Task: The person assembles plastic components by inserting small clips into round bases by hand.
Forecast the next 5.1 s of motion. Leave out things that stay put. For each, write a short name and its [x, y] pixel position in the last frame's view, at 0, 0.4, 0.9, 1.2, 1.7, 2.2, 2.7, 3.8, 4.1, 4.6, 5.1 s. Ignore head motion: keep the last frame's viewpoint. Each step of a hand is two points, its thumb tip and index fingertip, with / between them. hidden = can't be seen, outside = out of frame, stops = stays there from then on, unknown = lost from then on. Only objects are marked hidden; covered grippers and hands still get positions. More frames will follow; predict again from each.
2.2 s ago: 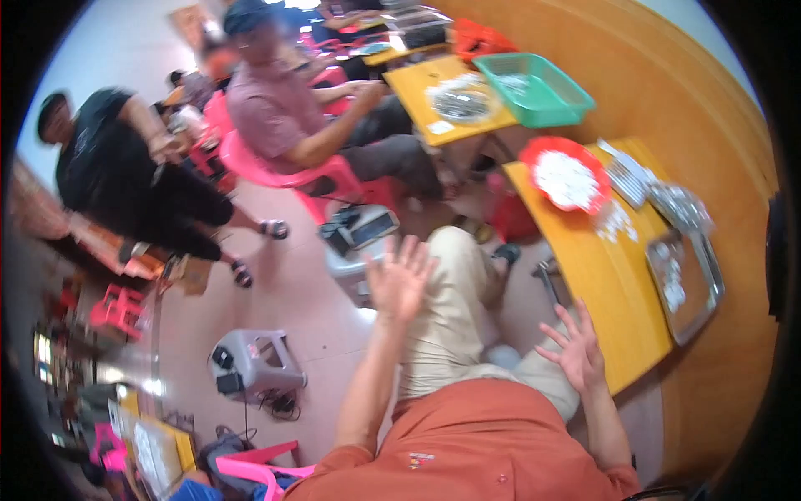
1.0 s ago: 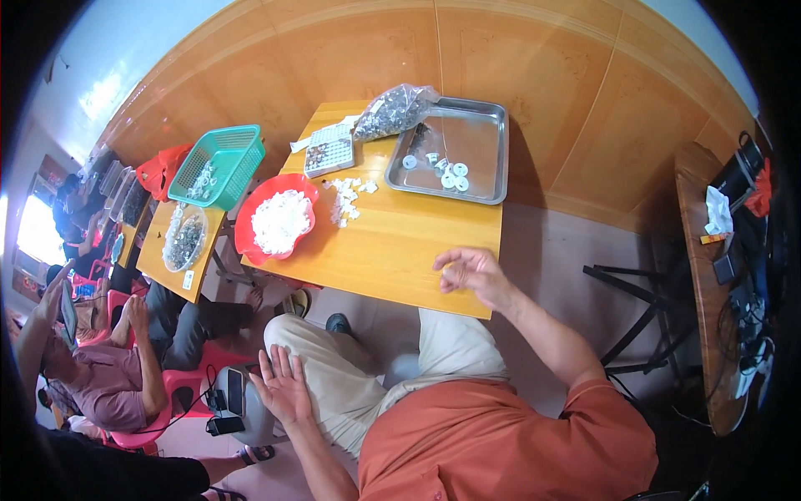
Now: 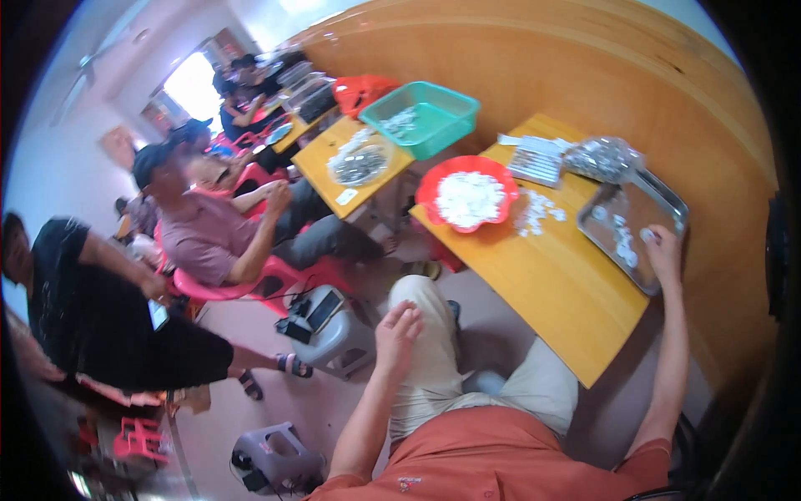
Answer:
white round plastic LED base: [647, 234] [535, 296] [520, 313] [505, 312] [491, 314] [497, 321] [585, 272] [635, 254] stops
left hand: [407, 313]/[409, 303] [516, 297]/[511, 274] [514, 322]/[512, 310] [501, 325]/[495, 318] [489, 326]/[484, 319] [492, 331]/[490, 325] [499, 329]/[498, 322] [453, 273]/[455, 271] [411, 211]/[411, 210] [398, 197]/[403, 198] [402, 200]/[407, 199]
right hand: [647, 236]/[646, 230] [535, 305]/[532, 291] [526, 319]/[519, 306] [514, 324]/[510, 309] [502, 322]/[499, 311] [505, 327]/[508, 323] [592, 276]/[590, 272] [646, 235]/[646, 231] [606, 200]/[606, 194] [424, 147]/[419, 123] [411, 147]/[413, 140]

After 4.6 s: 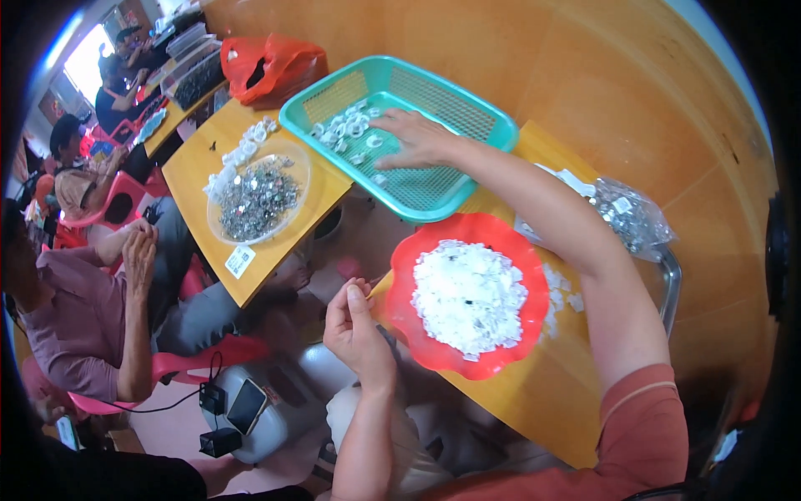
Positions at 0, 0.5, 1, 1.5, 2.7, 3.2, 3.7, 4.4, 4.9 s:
white round plastic LED base: hidden hidden [373, 142] hidden [537, 388] [540, 387] [532, 382] [544, 390] [542, 387]
left hand: [351, 290]/[355, 283] [361, 302]/[365, 290] [363, 300]/[366, 291] [360, 296]/[363, 286] [527, 390]/[532, 371] [536, 394]/[540, 374] [533, 387]/[532, 367] [545, 394]/[545, 378] [543, 390]/[544, 374]
right hand: [379, 167]/[370, 122] [348, 156]/[349, 142] [373, 153]/[371, 141] [378, 138]/[377, 132] [553, 390]/[541, 385] [554, 387]/[545, 380] [553, 380]/[547, 374] [569, 223]/[569, 216] [566, 220]/[565, 220]

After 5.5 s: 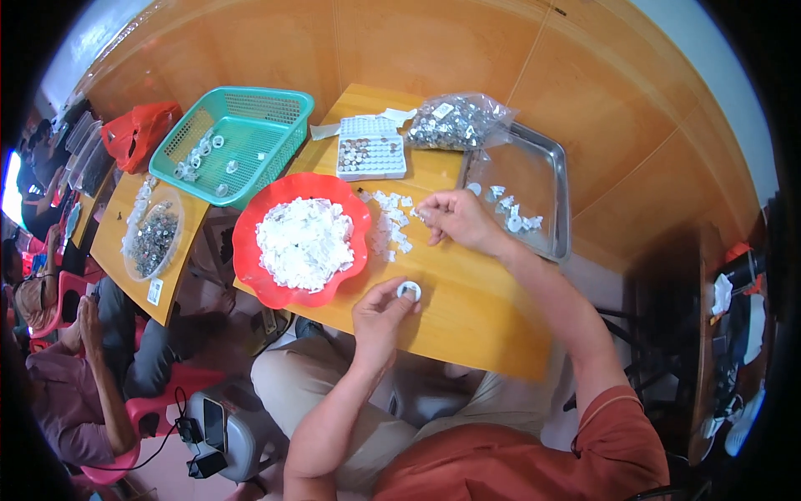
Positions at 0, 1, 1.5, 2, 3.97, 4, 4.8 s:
white round plastic LED base: [409, 292] [443, 303] [447, 316] [450, 316] [458, 280] [459, 280] [465, 271]
small silver button battery: [418, 214] [465, 303] [454, 322] [458, 318] hidden hidden hidden
left hand: [411, 294]/[408, 279] [445, 305]/[440, 291] [446, 318]/[441, 304] [447, 319]/[444, 305] [457, 298]/[459, 284] [460, 296]/[464, 283] [460, 286]/[470, 275]
right hand: [423, 211]/[421, 215] [470, 305]/[462, 299] [459, 325]/[458, 319] [464, 319]/[465, 313] [468, 284]/[454, 280] [468, 282]/[456, 278] [469, 277]/[459, 271]

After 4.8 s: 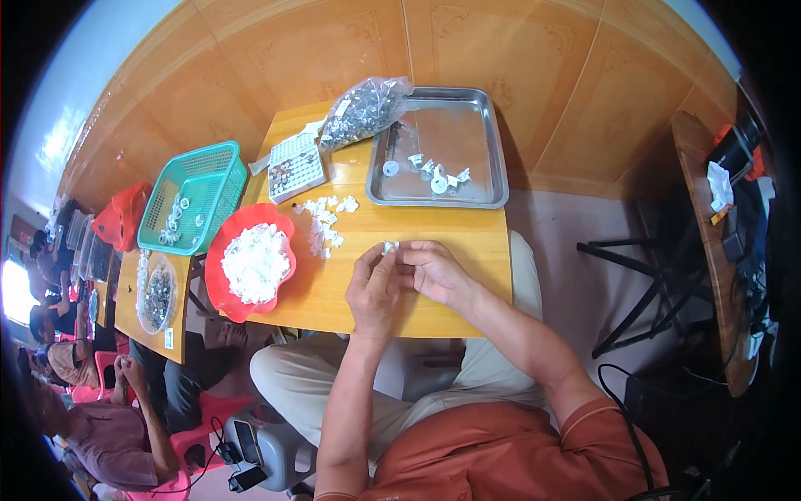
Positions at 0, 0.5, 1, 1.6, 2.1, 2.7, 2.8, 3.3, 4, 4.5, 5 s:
white round plastic LED base: [390, 248] [375, 254] [379, 262] [378, 266] stops
left hand: [389, 263]/[391, 250] [375, 262]/[369, 253] [376, 268]/[373, 258] [376, 274]/[375, 264] [370, 274]/[371, 264] [371, 275]/[372, 264] [371, 276]/[372, 264] [373, 279]/[372, 267] stops
right hand: [399, 251]/[389, 249] [400, 254]/[393, 249] [395, 265]/[390, 259] [389, 268]/[386, 261] [389, 266]/[386, 260] [388, 266]/[383, 263] [389, 265]/[384, 262] [386, 273]/[382, 267] [392, 275]/[389, 269] stops

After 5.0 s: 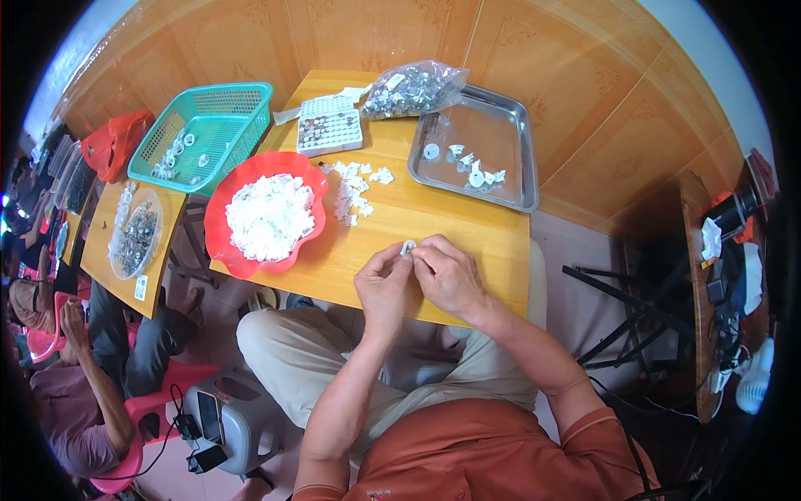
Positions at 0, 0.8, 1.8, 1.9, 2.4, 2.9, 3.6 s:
right hand: [420, 260]/[419, 254] [416, 256]/[411, 250] [416, 256]/[410, 251] [416, 256]/[409, 250] [399, 210]/[398, 204] [324, 118]/[321, 112] [338, 125]/[332, 127]

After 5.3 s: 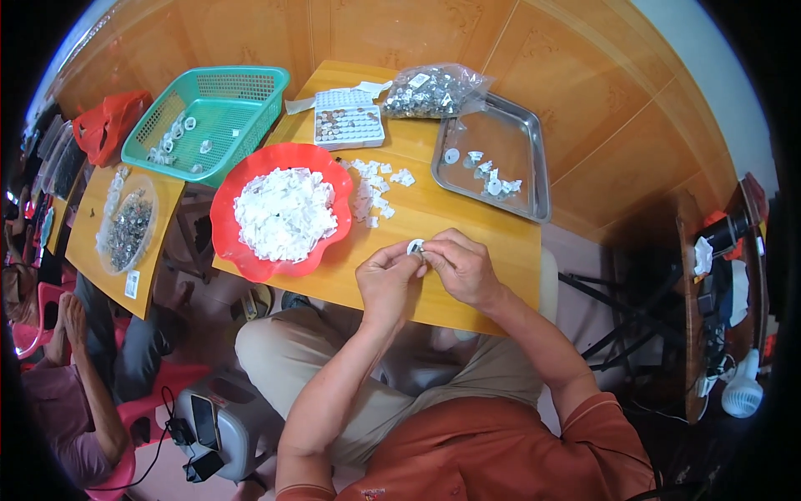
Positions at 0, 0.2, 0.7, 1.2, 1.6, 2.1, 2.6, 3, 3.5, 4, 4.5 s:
white round plastic LED base: [417, 248] [417, 249] [420, 250] [424, 252] [424, 253] [423, 252] [419, 251] [420, 257] [421, 266] [422, 269] [418, 265]
left hand: [419, 254]/[415, 242] [419, 256]/[417, 244] [420, 256]/[419, 246] [423, 258]/[421, 246] [423, 260]/[421, 248] [423, 261]/[421, 248] [421, 258]/[414, 246] [421, 261]/[416, 251] [421, 272]/[418, 260] stops
right hand: [429, 254]/[429, 246] [431, 253]/[430, 246] [432, 255]/[430, 250] [432, 253]/[432, 246] [431, 256]/[429, 250] [429, 254]/[428, 249] [429, 255]/[425, 247] [430, 259]/[425, 252] [435, 266]/[430, 259] [434, 276]/[433, 266] [431, 269]/[427, 262]

